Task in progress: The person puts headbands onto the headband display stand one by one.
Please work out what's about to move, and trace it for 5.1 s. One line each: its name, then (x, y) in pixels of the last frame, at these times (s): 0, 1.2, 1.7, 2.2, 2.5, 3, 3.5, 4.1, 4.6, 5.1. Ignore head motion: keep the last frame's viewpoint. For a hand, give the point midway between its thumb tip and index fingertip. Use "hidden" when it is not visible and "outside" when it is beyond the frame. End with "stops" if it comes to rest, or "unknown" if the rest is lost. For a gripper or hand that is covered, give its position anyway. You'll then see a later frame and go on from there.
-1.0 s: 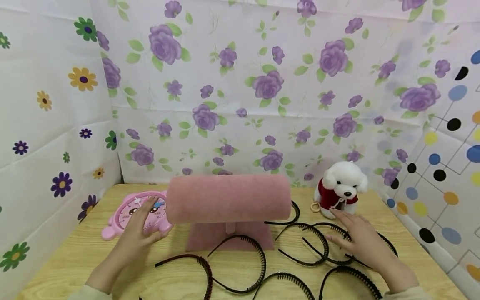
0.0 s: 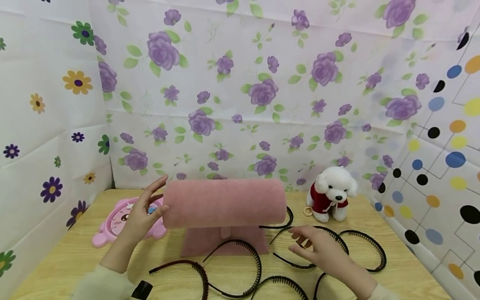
black toothed headband: (259, 263) (258, 264) (259, 263) (266, 260) (274, 258) (298, 249) (313, 237) (314, 206) (296, 191) (283, 195)
right hand: (284, 236) (254, 257) (253, 253) (256, 245) (264, 242) (285, 233) (297, 221) (300, 193) (284, 179) (270, 183)

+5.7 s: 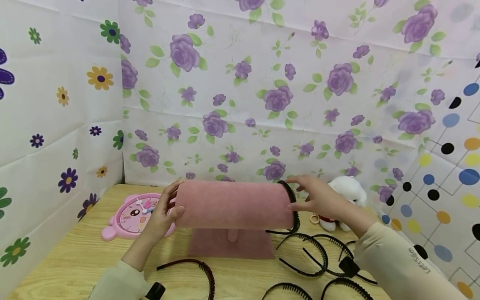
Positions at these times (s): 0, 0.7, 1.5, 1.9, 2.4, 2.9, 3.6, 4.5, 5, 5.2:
black toothed headband: (293, 202) (293, 203) (282, 204) (274, 204) (267, 204) (257, 204) (249, 205) (238, 205) (234, 205) (231, 205)
right hand: (282, 191) (283, 200) (272, 198) (265, 198) (257, 199) (249, 199) (241, 199) (232, 197) (227, 197) (224, 197)

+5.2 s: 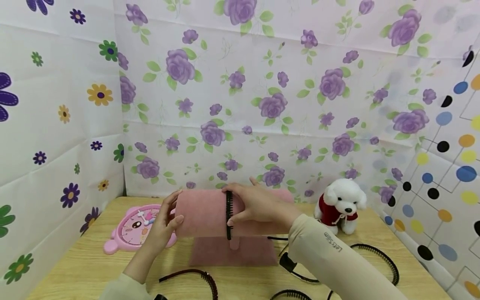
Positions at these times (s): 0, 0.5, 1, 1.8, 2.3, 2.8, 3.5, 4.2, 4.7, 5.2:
black toothed headband: (229, 212) (221, 211) (213, 211) (199, 212) (195, 212) stops
right hand: (222, 204) (214, 204) (205, 205) (193, 204) (189, 202) (195, 198) (234, 195) (281, 199) (304, 215) (323, 228)

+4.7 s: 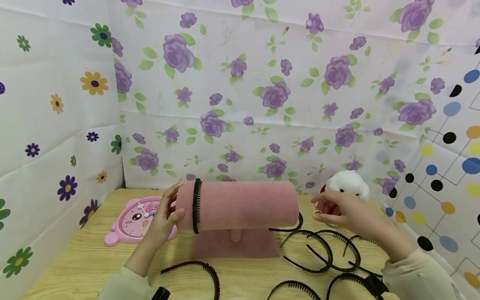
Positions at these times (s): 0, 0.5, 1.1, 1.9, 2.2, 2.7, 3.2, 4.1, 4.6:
black toothed headband: (355, 249) (355, 249) (355, 249) (356, 249) (357, 249) (358, 248) (361, 244) (362, 231) (353, 211)
right hand: (307, 209) (325, 222) (343, 235) (346, 245) (346, 245) (348, 242) (347, 236) (346, 219) (336, 200)

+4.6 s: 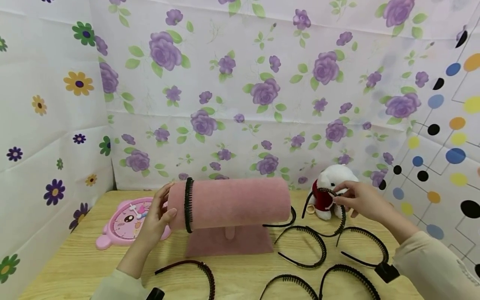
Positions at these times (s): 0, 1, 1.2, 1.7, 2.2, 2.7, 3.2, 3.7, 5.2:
black toothed headband: (341, 204) (313, 191) (310, 191) (297, 192) (291, 196) (287, 198) (284, 198) (283, 197) (270, 200)
right hand: (327, 195) (296, 181) (292, 180) (283, 179) (279, 182) (275, 182) (275, 182) (275, 186) (261, 194)

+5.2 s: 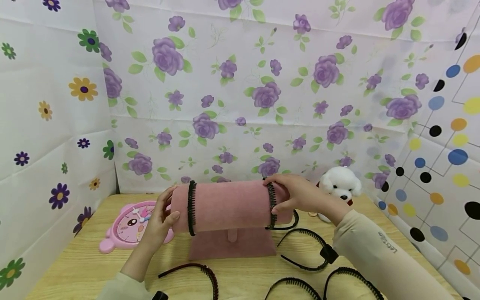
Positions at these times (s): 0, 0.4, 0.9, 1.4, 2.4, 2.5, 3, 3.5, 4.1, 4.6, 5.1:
black toothed headband: (272, 202) (270, 202) (264, 203) (257, 203) (242, 204) (240, 204) (230, 204) (223, 204) (216, 205) (209, 206) (204, 206)
right hand: (263, 196) (261, 196) (255, 196) (248, 196) (233, 196) (232, 196) (223, 196) (215, 196) (209, 197) (202, 198) (197, 198)

